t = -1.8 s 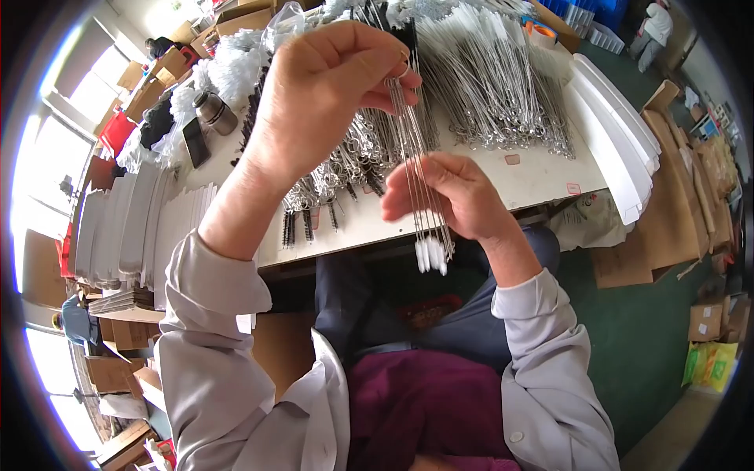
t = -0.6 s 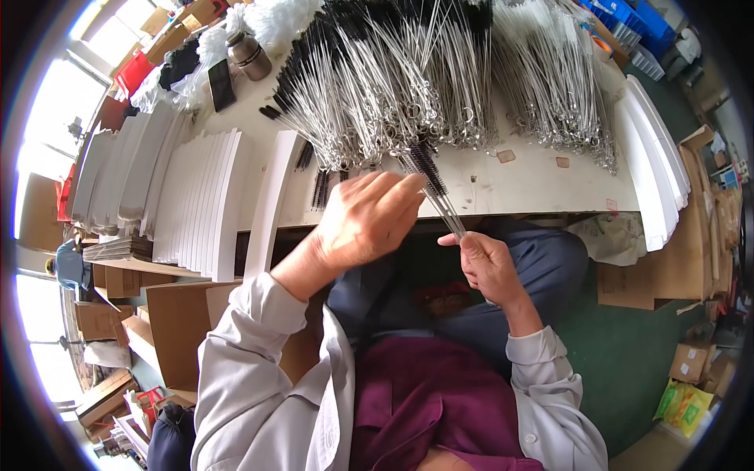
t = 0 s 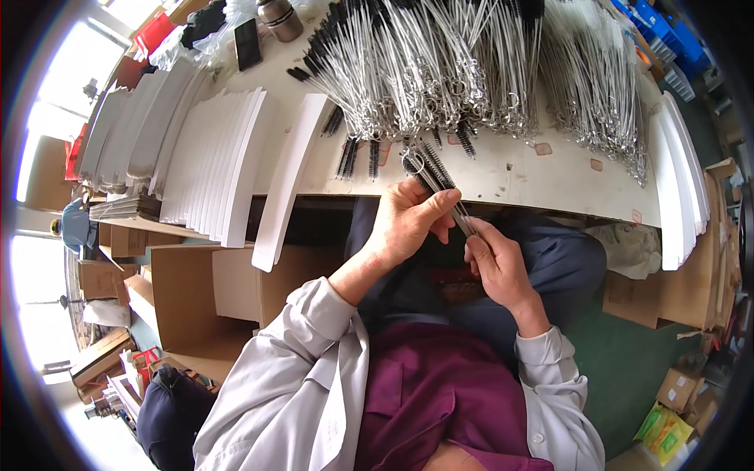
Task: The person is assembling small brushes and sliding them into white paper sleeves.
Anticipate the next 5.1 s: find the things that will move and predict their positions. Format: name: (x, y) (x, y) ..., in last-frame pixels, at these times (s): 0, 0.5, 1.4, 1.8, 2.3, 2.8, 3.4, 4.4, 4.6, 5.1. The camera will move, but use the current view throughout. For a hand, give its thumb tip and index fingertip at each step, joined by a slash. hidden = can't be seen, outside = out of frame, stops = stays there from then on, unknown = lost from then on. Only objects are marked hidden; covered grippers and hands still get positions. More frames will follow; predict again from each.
bundle of black and white wire brushes: (455, 212) (467, 206) (449, 223) (454, 222) (430, 220) (437, 233) (459, 224) (478, 254) (466, 255) (460, 254)
long white paper sleeve: (289, 179) (293, 162) (301, 78) (289, 72) (282, 123) (288, 129) (354, 174) (433, 259) (446, 263) (442, 261)
left hand: (457, 191)/(457, 202) (314, 202)/(274, 172) (319, 34)/(330, 42) (315, 46)/(322, 44) (327, 112)/(335, 99) (333, 129)/(354, 118) (398, 188)/(420, 187) (427, 275)/(426, 248) (438, 279)/(437, 252) (433, 278)/(430, 252)
right hand: (471, 235)/(458, 227) (476, 227)/(466, 217) (461, 243)/(452, 239) (469, 243)/(457, 238) (453, 248)/(439, 250) (460, 255)/(450, 266) (453, 228)/(439, 226) (502, 222)/(519, 242) (478, 224)/(482, 229) (470, 243)/(470, 240)

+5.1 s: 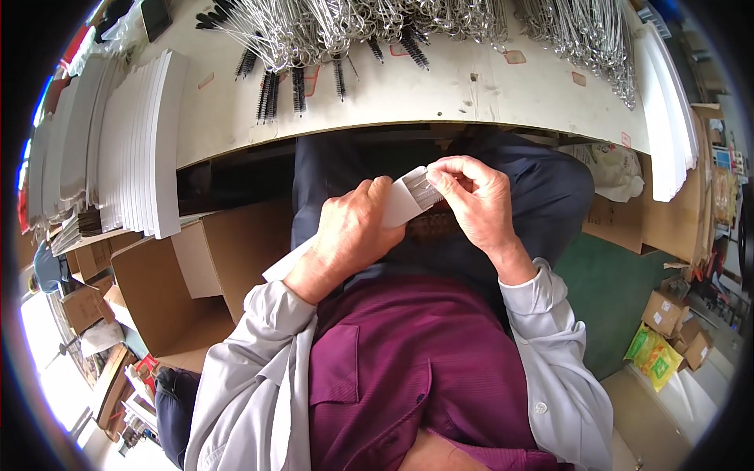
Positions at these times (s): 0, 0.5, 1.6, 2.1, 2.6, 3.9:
long white paper sleeve: (398, 204) (394, 202) (400, 215) (397, 213) (398, 213) (373, 209)
left hand: (395, 219)/(385, 190) (402, 222)/(387, 186) (410, 230)/(406, 186) (406, 222)/(397, 188) (405, 225)/(398, 190) (385, 231)/(370, 200)
right hand: (432, 174)/(431, 170) (405, 216)/(411, 174) (419, 201)/(418, 186) (406, 196)/(406, 194) (414, 191)/(414, 201) (412, 187)/(408, 160)

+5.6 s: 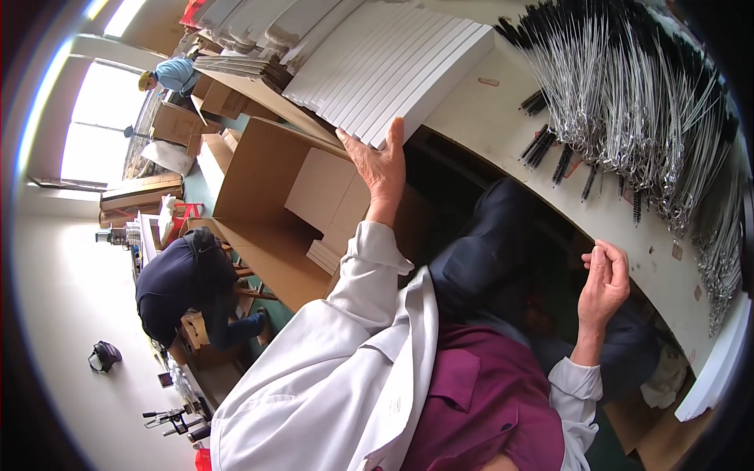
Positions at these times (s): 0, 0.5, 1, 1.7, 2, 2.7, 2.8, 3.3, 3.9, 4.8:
long white paper sleeve: (442, 87) (458, 90) stops
long white paper sleeve: hidden (727, 348) (727, 348) hidden hidden (585, 262) (581, 260) (551, 252) (546, 257) (573, 268)
left hand: (405, 120)/(339, 126) (427, 187)/(412, 165) (540, 215)/(552, 203) (556, 262)/(570, 254) (572, 285)/(590, 276) (583, 286)/(625, 258) (575, 281)/(617, 255) (554, 275)/(593, 252) (558, 286)/(589, 271) (564, 292)/(598, 261)
right hand: (599, 249)/(597, 242) (613, 262)/(614, 259) (686, 388)/(705, 385) (687, 402)/(702, 402) (691, 382)/(708, 380) (617, 319)/(641, 296) (621, 316)/(647, 299) (592, 298)/(609, 291) (602, 303)/(585, 294) (586, 310)/(613, 274)

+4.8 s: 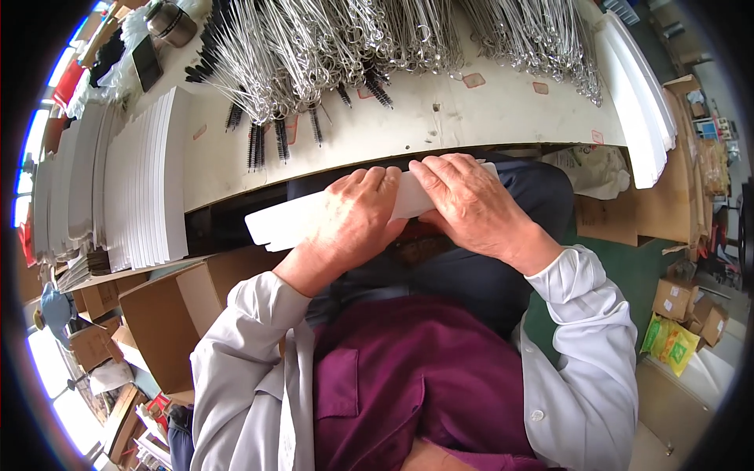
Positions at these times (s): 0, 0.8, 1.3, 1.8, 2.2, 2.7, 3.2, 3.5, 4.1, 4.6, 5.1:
long white paper sleeve: (371, 201) (407, 125) (416, 140) (410, 145) (409, 152) (381, 203) (374, 202) (377, 210) (379, 231) (381, 234) (378, 242)
left hand: (394, 221)/(393, 169) (423, 144)/(409, 103) (409, 167)/(407, 123) (321, 195)/(326, 150) (311, 197)/(319, 154) (383, 227)/(372, 184) (371, 235)/(350, 198) (374, 243)/(353, 206) (389, 249)/(376, 203) (391, 250)/(382, 214) (394, 250)/(376, 216)
right hand: (430, 213)/(418, 165) (478, 129)/(464, 94) (445, 167)/(445, 110) (477, 150)/(484, 102) (489, 149)/(488, 112) (410, 200)/(394, 177) (406, 216)/(416, 181) (401, 221)/(409, 194) (391, 232)/(392, 236) (390, 238)/(392, 217) (393, 232)/(390, 223)

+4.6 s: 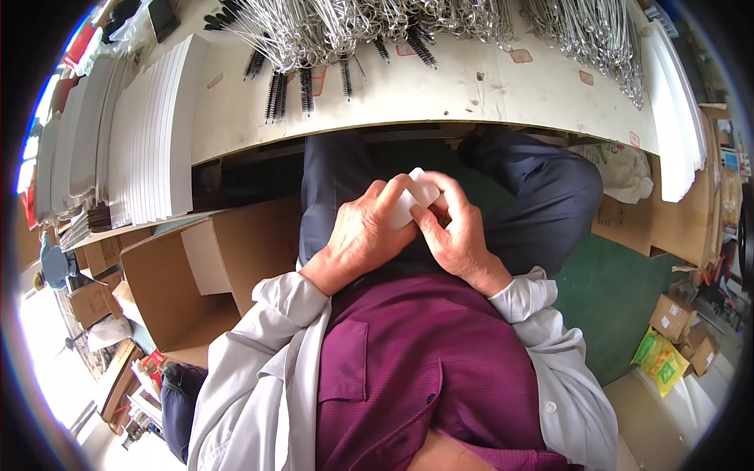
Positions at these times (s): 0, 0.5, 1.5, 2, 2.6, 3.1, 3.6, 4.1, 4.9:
long white paper sleeve: (405, 203) (402, 211) (408, 217) (404, 216) (395, 208) (298, 199) (222, 143) (216, 131) (216, 131)
left hand: (412, 221)/(407, 182) (415, 221)/(401, 183) (415, 229)/(402, 196) (414, 224)/(400, 197) (400, 218)/(388, 188) (317, 211)/(280, 188) (237, 66)/(216, 77) (295, 76)/(291, 74) outside
right hand: (413, 208)/(418, 186) (418, 202)/(415, 192) (415, 195)/(418, 205) (413, 204)/(411, 197) (395, 219)/(395, 183) (424, 147)/(422, 130) (468, 85)/(467, 79) (467, 89)/(466, 83) (411, 101)/(411, 97)

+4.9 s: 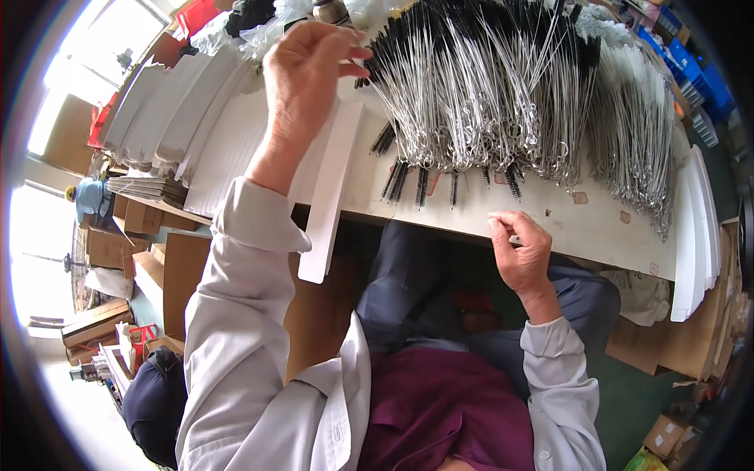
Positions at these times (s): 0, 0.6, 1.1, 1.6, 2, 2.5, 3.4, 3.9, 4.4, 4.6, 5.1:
small bunch of black-bristled wire brushes: (371, 49) outside outside outside (615, 202) (632, 250) (635, 240) (634, 238) (634, 236) (634, 236) (641, 185)
small bunch of white-bristled wire brushes: hidden hidden hidden hidden hidden hidden hidden hidden hidden (645, 148) (675, 130)
left hand: (343, 34)/(356, 36) outside unknown
right hand: (496, 220)/(496, 217) (477, 212)/(477, 206) (403, 113)/(391, 117) (413, 110)/(395, 116) (637, 151)/(571, 123) (648, 236)/(625, 213) (636, 233)/(625, 223) (636, 231)/(623, 223) (635, 230)/(622, 222) (634, 231)/(621, 223) (651, 173)/(636, 164)

